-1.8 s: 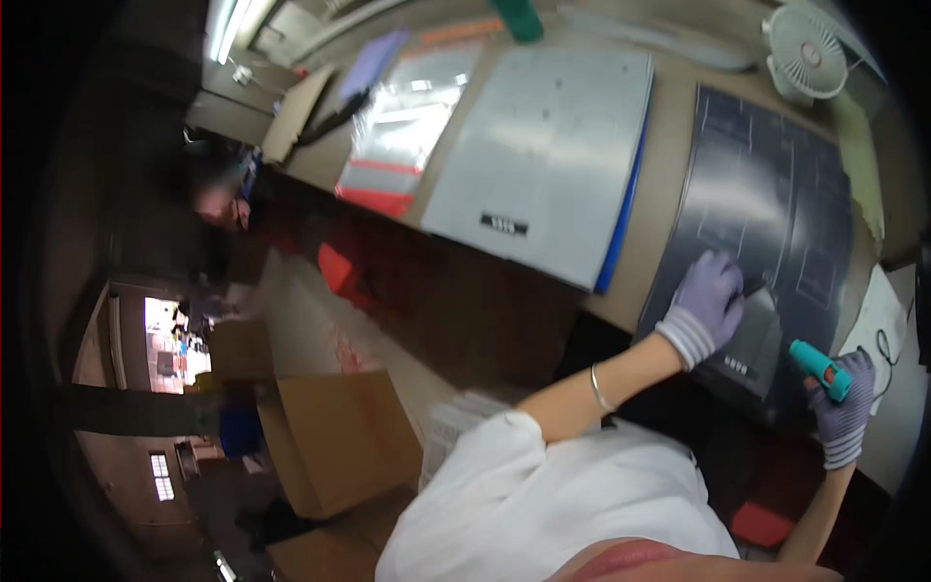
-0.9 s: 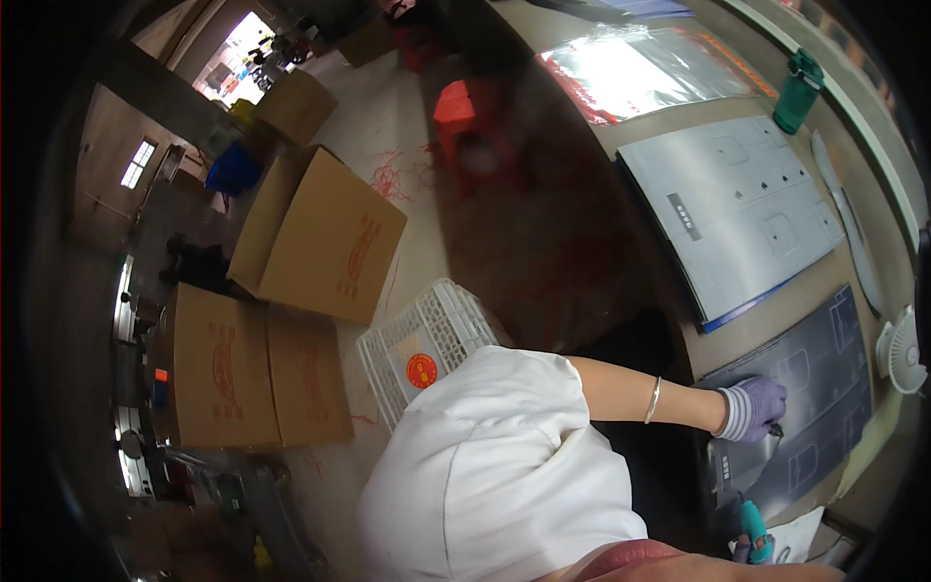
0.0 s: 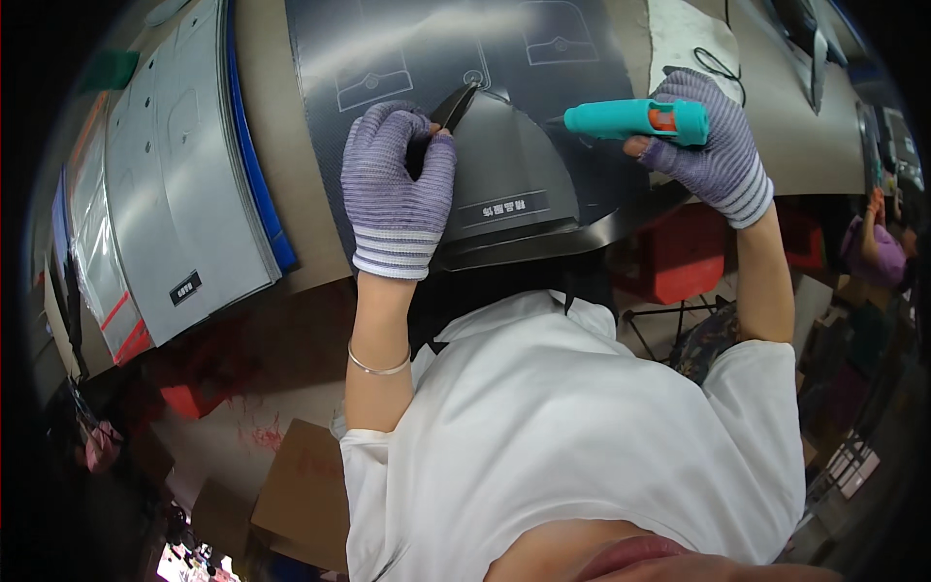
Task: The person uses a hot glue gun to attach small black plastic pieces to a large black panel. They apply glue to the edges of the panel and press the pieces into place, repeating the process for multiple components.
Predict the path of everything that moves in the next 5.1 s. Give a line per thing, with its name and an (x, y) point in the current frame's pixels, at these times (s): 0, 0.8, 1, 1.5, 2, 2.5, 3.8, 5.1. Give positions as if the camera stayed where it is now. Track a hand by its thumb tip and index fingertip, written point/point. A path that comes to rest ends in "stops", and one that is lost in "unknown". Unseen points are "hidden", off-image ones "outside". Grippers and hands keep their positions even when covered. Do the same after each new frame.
teal hot glue gun: (640, 121) (651, 175) (653, 184) (651, 144) (561, 53) (665, 93) (723, 75) (723, 75)
left hand: (441, 137)/(428, 135) (436, 136)/(423, 135) (436, 136)/(425, 137) (437, 136)/(425, 136) (439, 138)/(427, 134) (433, 140)/(420, 139) (432, 132)/(421, 130) (443, 131)/(446, 102)
right hand: (624, 152)/(653, 121) (645, 212)/(662, 162) (654, 230)/(661, 170) (647, 177)/(659, 126) (554, 96)/(598, 60) (667, 119)/(672, 90) (621, 196)/(606, 172) (515, 104)/(519, 88)

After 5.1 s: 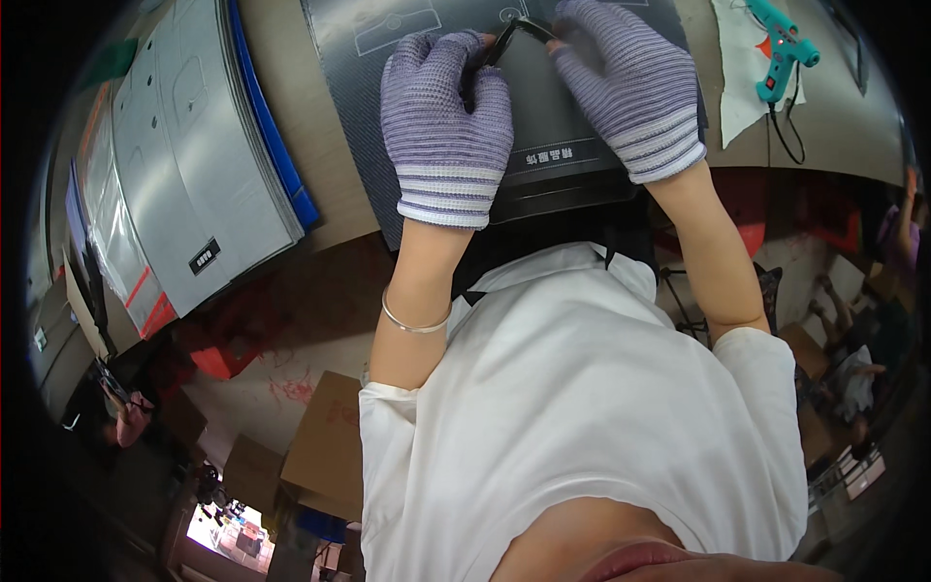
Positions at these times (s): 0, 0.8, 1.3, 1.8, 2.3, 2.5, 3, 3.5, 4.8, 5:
large black shirt-print panel: (509, 26) (509, 26) (509, 26) (509, 26) (509, 26) (509, 26) outside (212, 121) (165, 228) (165, 228)
black collar strip: (556, 189) (560, 193) (561, 190) (558, 191) (553, 181) (565, 185) (628, 181) (316, 325) (211, 357) (211, 357)
left hand: (484, 71)/(487, 41) (488, 72)/(499, 39) (492, 73)/(506, 33) (497, 73)/(512, 37) (498, 67)/(507, 45) (513, 69)/(513, 47) (499, 125)/(460, 91) (169, 293)/(155, 289) outside (222, 17)/(225, 7)
right hand: (565, 45)/(570, 28) (564, 50)/(554, 32) (559, 51)/(534, 20) (560, 53)/(533, 22) (565, 44)/(555, 26) (576, 42)/(563, 23) (718, 43)/(731, 28) (579, 53)/(549, 45) (689, 94)/(699, 66) (707, 86)/(711, 61)

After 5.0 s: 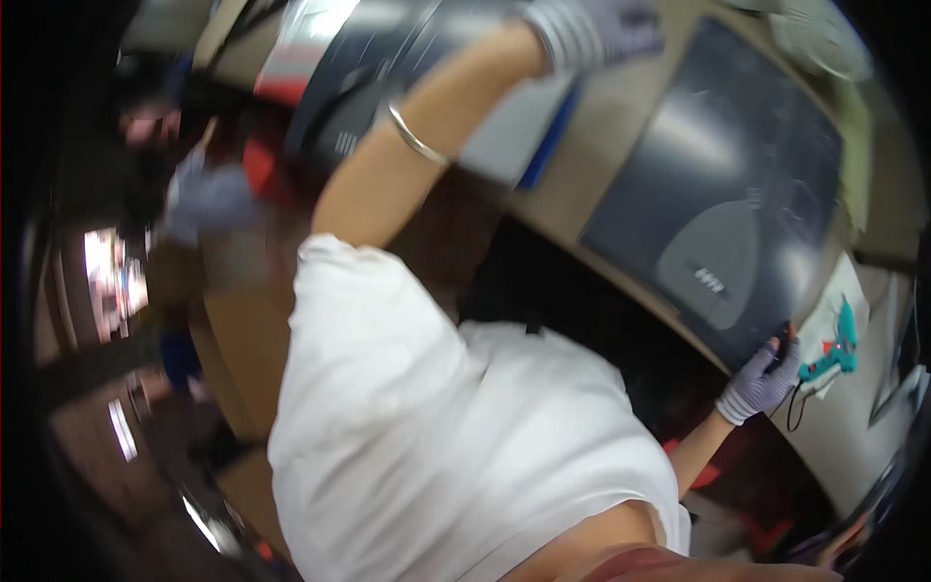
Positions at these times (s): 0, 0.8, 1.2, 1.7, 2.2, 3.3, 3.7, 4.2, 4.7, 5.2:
bundle of black collar strips: (263, 20) (263, 20) (263, 20) (263, 20) (263, 20) outside outside outside outside outside
thin clear plastic strip: hidden hidden hidden hidden hidden hidden (257, 59) (241, 25) hidden hidden
left hand: (637, 34)/(626, 20) (396, 371)/(385, 387) (385, 267)/(368, 272) (415, 240)/(388, 238) (419, 299)/(412, 301) (428, 303)/(431, 314) (272, 74)/(266, 73) (242, 36)/(248, 42) unknown
right hand: (777, 340)/(792, 328) (793, 316)/(799, 288) (762, 380)/(774, 374) (788, 406)/(797, 390) outside (276, 0)/outside outside outside (639, 77)/outside (819, 85)/(802, 11)

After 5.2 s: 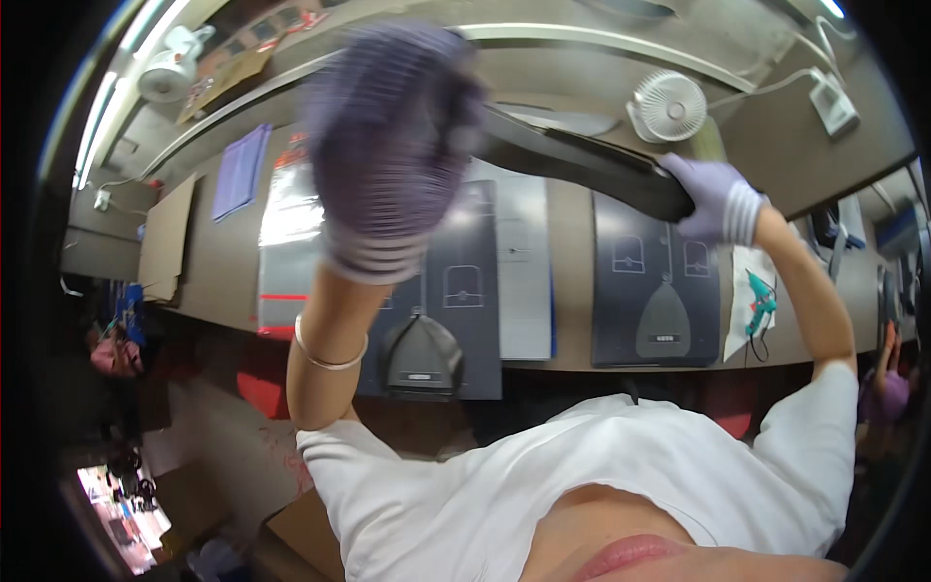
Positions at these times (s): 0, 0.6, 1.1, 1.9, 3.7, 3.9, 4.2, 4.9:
teal hot glue gun: (761, 301) (761, 301) (761, 301) (761, 301) (677, 359) (698, 359) (689, 359) (716, 356)
bundle of black collar strips: (567, 156) (658, 306) (653, 170) (627, 142) stops
left hand: (470, 90)/(445, 32) (637, 319)/(649, 276) (626, 182)/(636, 159) (620, 143)/(612, 133) (617, 329)/(626, 317) stops
right hand: (683, 222)/(665, 170) (722, 298)/(716, 283) (728, 337)/(731, 325) (690, 361)/(693, 351) (657, 362)/(677, 361) (679, 364)/(695, 361) (671, 363)/(687, 360) (696, 359)/(711, 357)

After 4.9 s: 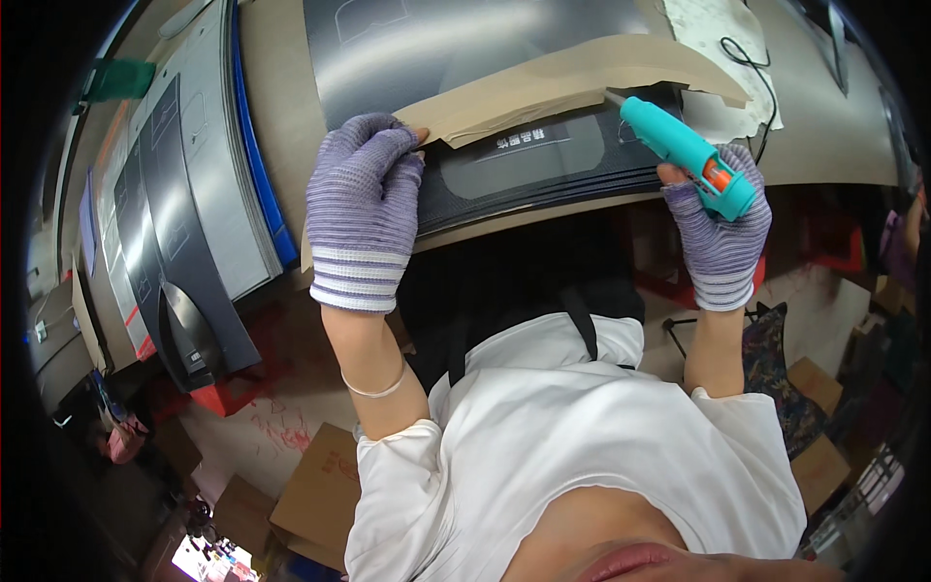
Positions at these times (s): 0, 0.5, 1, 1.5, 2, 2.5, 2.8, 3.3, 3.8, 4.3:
teal hot glue gun: (687, 156) (689, 158) (821, 96) (750, 61) stops
black collar strip with tan back: (512, 96) (517, 99) (524, 51) (517, 144) (504, 146) (544, 254) (531, 184) (531, 189) (539, 186) (511, 193)
left hand: (413, 157)/(414, 133) (411, 160)/(411, 135) (382, 155)/(386, 132) (389, 167)/(384, 126) (417, 196)/(402, 143) (468, 283)/(472, 271) (438, 212)/(453, 195) (444, 212)/(459, 195) (443, 212)/(466, 189) (451, 216)/(462, 189)
right hand: (641, 176)/(679, 169) (649, 173)/(686, 174) (790, 93)/(796, 99) (796, 105)/(816, 92) (621, 156)/(609, 104) (646, 220)/(631, 219) (637, 156)/(605, 155) (625, 157)/(607, 160) (630, 157)/(609, 152) (569, 187)/(497, 155)

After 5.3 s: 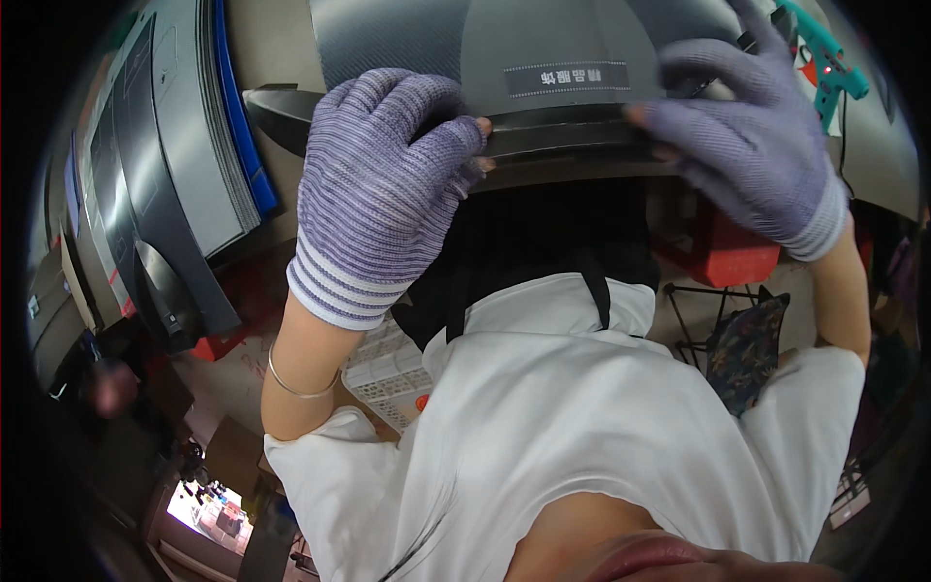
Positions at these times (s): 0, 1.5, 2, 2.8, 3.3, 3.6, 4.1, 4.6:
black collar strip with tan back: (560, 140) (533, 158) (538, 157) (550, 153) (542, 148) stops
left hand: (471, 164)/(472, 129) (372, 126)/(410, 115) (445, 74)/(419, 8) (433, 51)/(424, 10) (490, 17)/outside outside outside outside
right hand: (650, 139)/(635, 124) (672, 118)/(649, 101) (635, 71)/outside (638, 49)/outside (605, 45)/outside (603, 36)/outside (638, 38)/outside (616, 44)/outside

